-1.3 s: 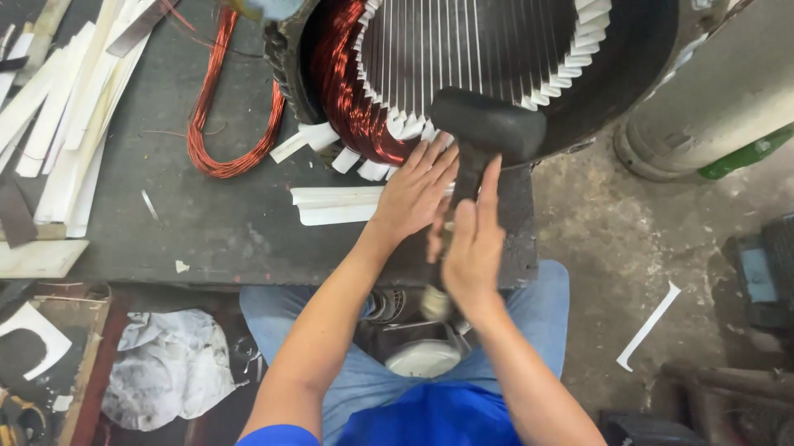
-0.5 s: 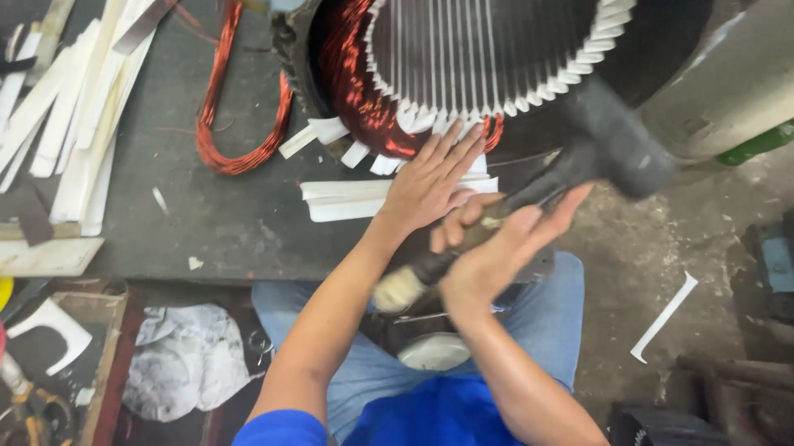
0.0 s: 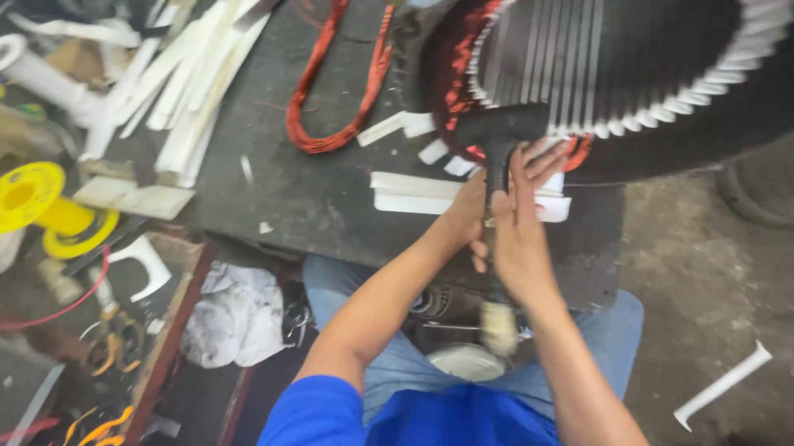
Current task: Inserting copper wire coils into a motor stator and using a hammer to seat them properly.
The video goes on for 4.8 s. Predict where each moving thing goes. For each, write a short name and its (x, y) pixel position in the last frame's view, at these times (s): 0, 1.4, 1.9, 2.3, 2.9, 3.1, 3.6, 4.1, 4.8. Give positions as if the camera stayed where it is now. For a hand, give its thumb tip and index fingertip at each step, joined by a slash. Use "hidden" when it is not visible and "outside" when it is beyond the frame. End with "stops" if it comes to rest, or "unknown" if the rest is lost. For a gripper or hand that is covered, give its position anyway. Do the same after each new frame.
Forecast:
black rubber mallet with taped handle: (499, 192) (614, 176) (667, 183) (645, 172) (584, 248) stops
white insulation paper guide strip: (447, 206) (447, 206) (447, 206) (447, 206) (480, 199) (486, 199) (519, 230) (603, 207) (527, 240)
white insulation paper guide strip: (447, 187) (447, 187) (447, 187) (447, 187) (481, 182) (487, 182) (518, 216) (612, 207) (599, 257)
left hand: (539, 213)/(547, 175) (527, 193)/(539, 138) (513, 185)/(519, 147) (507, 179)/(521, 148) (427, 201)/(429, 170) (433, 204)/(433, 168) (434, 243)/(435, 231) (467, 252)/(472, 217) (525, 275)/(493, 280)
right hand: (514, 192)/(522, 155) (581, 230)/(586, 187) (597, 232)/(626, 193) (598, 220)/(602, 181) (545, 231)/(542, 216) (538, 222)/(536, 203) (558, 256)/(542, 233) (581, 317)/(596, 310) (601, 320)/(586, 321)

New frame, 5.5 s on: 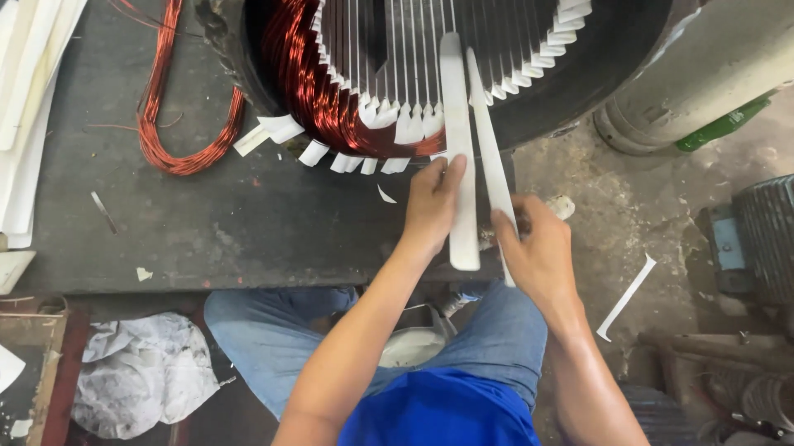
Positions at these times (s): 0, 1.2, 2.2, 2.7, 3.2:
white insulation paper guide strip: (458, 149) (461, 77) (457, 78) (453, 53) (452, 31)
white insulation paper guide strip: (491, 161) (486, 106) (479, 81) (476, 52) (474, 33)
left hand: (468, 152)/(469, 172) (499, 139)/(479, 96) (497, 198)/(484, 123) (486, 174)/(477, 67) (482, 148)/(472, 47)
right hand: (498, 209)/(505, 200) (483, 244)/(501, 180) (494, 197)/(488, 169) (480, 148)/(480, 118) (486, 116)/(480, 87)

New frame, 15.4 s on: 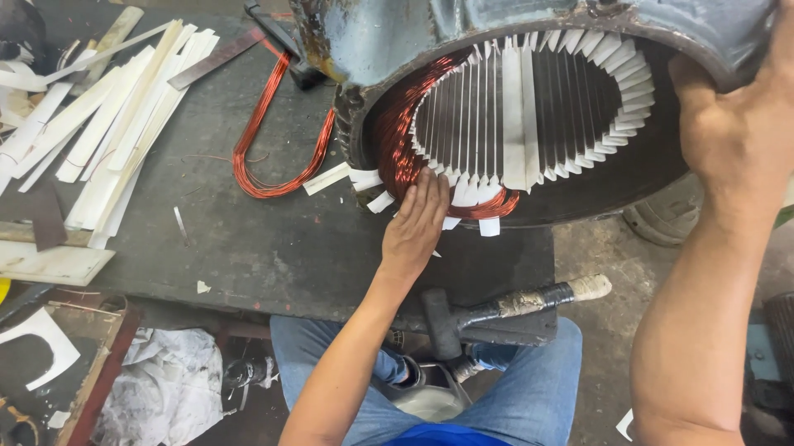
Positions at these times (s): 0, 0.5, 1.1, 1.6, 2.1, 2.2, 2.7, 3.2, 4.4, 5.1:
white insulation paper guide strip: (512, 118) (512, 118) (512, 116) (514, 111) (506, 121) (504, 128) (509, 127) (516, 94) (522, 112) (520, 111)
left hand: (431, 203)/(444, 176) (512, 204)/(513, 147) (537, 194)/(524, 148) (521, 188)/(524, 133) (503, 75)/(512, 76) (501, 79)/(512, 73) (518, 70)/(519, 60) (525, 157)/(531, 102) (539, 186)/(529, 138) (541, 195)/(529, 139)
right hand: (677, 56)/outside (678, 60)/(747, 11) (678, 64)/(746, 19) (679, 60)/(748, 13) (679, 69)/outside (678, 68)/outside (678, 51)/outside (688, 65)/(758, 13) (680, 63)/(733, 33) (679, 63)/(745, 28)

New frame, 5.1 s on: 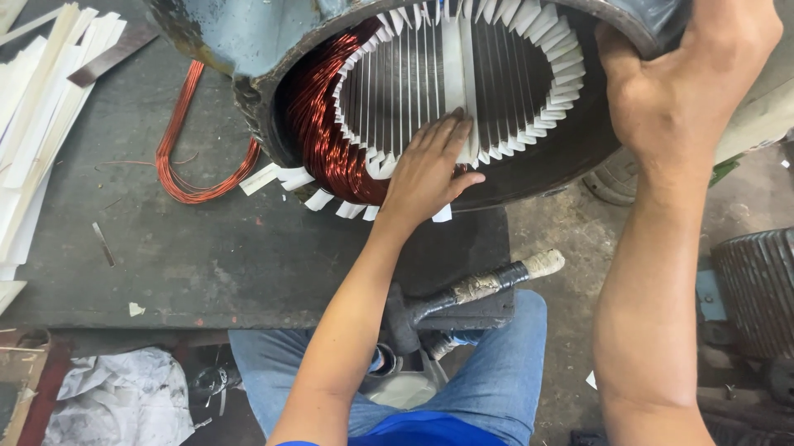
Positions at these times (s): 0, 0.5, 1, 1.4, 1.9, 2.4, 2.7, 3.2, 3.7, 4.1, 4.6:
copper wire coil: hidden hidden hidden hidden hidden (448, 91) (424, 99) (497, 130) (509, 127) (499, 123) (493, 126)
left hand: (485, 178)/(468, 119) (483, 167)/(469, 122) (486, 172)/(468, 124) (435, 65)/(428, 76) (448, 76)/(467, 90) (459, 191)/(434, 146) (435, 185)/(416, 155) (454, 162)/(452, 134) (459, 166)/(463, 158) (477, 135)/(462, 132) (470, 129)/(464, 131)
right hand: (603, 29)/outside (606, 24)/outside (605, 31)/outside (621, 38)/outside (610, 38)/outside (522, 233)/(514, 213) (466, 227)/(478, 177) (478, 193)/(473, 191) (485, 197)/(474, 203) (482, 196)/(473, 199) (484, 197)/(476, 192)

